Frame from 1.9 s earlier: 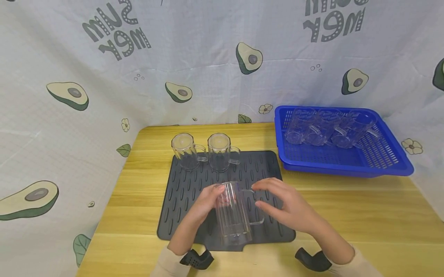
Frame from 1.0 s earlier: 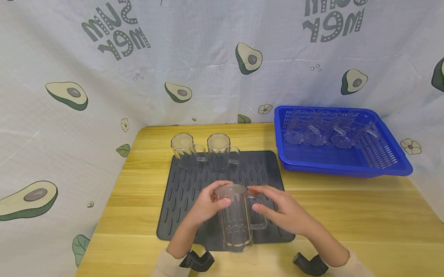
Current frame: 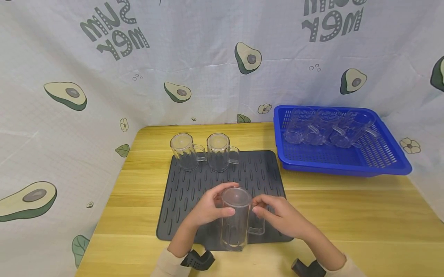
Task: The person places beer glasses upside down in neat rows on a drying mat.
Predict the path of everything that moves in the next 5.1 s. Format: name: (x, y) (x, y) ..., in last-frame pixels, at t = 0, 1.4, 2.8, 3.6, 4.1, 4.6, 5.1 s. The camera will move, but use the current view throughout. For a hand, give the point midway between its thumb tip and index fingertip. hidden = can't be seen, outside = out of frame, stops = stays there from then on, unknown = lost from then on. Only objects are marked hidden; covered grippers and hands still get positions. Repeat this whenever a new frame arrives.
clear beer glass with handle: (235, 218) (250, 179) (253, 152) stops
left hand: (245, 197) (254, 167) (264, 141) (264, 137) (253, 144) (241, 162) (225, 178)
right hand: (261, 210) (274, 178) (275, 149) (277, 145) (280, 145) (289, 147) (299, 148)

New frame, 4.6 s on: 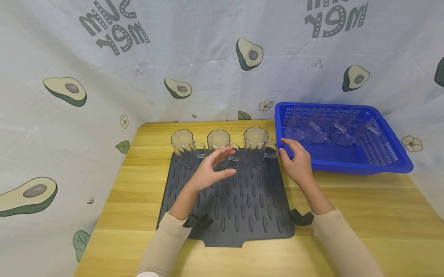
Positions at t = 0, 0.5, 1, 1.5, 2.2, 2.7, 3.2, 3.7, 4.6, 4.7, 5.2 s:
left hand: (241, 159) (226, 175) (208, 188) (197, 202) stops
right hand: (290, 144) (301, 145) (310, 144) (317, 138) (328, 128) (326, 127) (323, 127) (319, 132) (322, 127) (322, 127) (325, 125)

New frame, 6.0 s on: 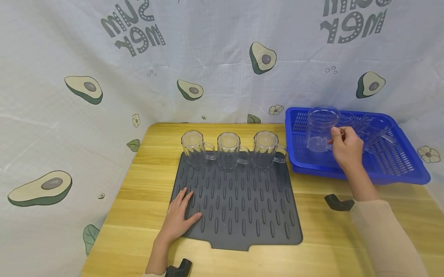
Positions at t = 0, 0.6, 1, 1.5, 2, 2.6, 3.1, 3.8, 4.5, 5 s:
clear beer glass with handle: (321, 129) (322, 125) (323, 127) (315, 132) (296, 142) (279, 157) (257, 165) (243, 173) stops
right hand: (346, 130) (349, 126) (351, 128) (345, 136) (327, 148) (314, 165) (293, 173) (275, 177) stops

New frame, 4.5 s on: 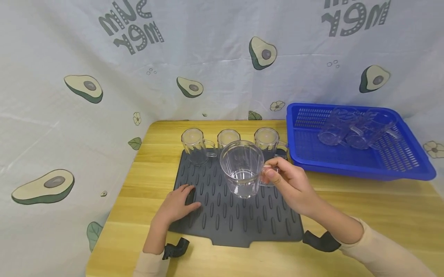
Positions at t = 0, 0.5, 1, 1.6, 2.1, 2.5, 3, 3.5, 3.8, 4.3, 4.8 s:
clear beer glass with handle: (243, 169) (244, 168) (243, 170) (240, 174) (237, 185) (234, 193) (234, 200) (234, 205) stops
left hand: (205, 196) (235, 193) (255, 204) (244, 195) (236, 182) (236, 180) (239, 174) (241, 182) (244, 184) (242, 185) (240, 182)
right hand: (272, 173) (273, 172) (271, 175) (267, 186) (266, 199) (264, 210) (265, 218) (263, 221) (262, 223) (261, 222) (267, 198)

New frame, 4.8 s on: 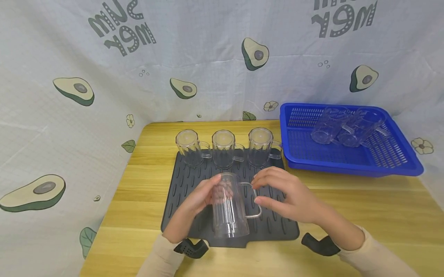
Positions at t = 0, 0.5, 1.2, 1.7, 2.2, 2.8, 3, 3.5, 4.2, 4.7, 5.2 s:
clear beer glass with handle: (230, 206) (230, 209) (230, 208) (229, 204) (227, 205) (223, 205) (219, 203) (205, 194) (187, 182) (183, 178) (184, 177)
left hand: (235, 182) (233, 180) (237, 187) (237, 189) (235, 192) (228, 191) (223, 190) (206, 183) (188, 174) (185, 171) (185, 169)
right hand: (262, 197) (264, 185) (260, 185) (257, 190) (253, 197) (247, 202) (242, 199) (227, 191) (207, 179) (202, 175) (203, 174)

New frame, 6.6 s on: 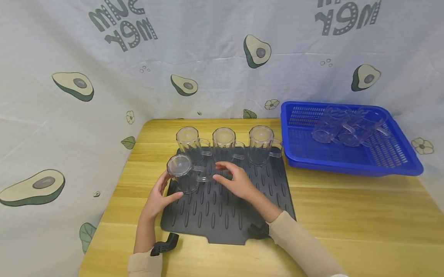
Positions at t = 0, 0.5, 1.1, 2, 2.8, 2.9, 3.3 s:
left hand: (183, 181) (186, 192) (192, 200) unknown
right hand: (223, 171) (245, 168) (294, 152) (345, 127) (363, 127) stops

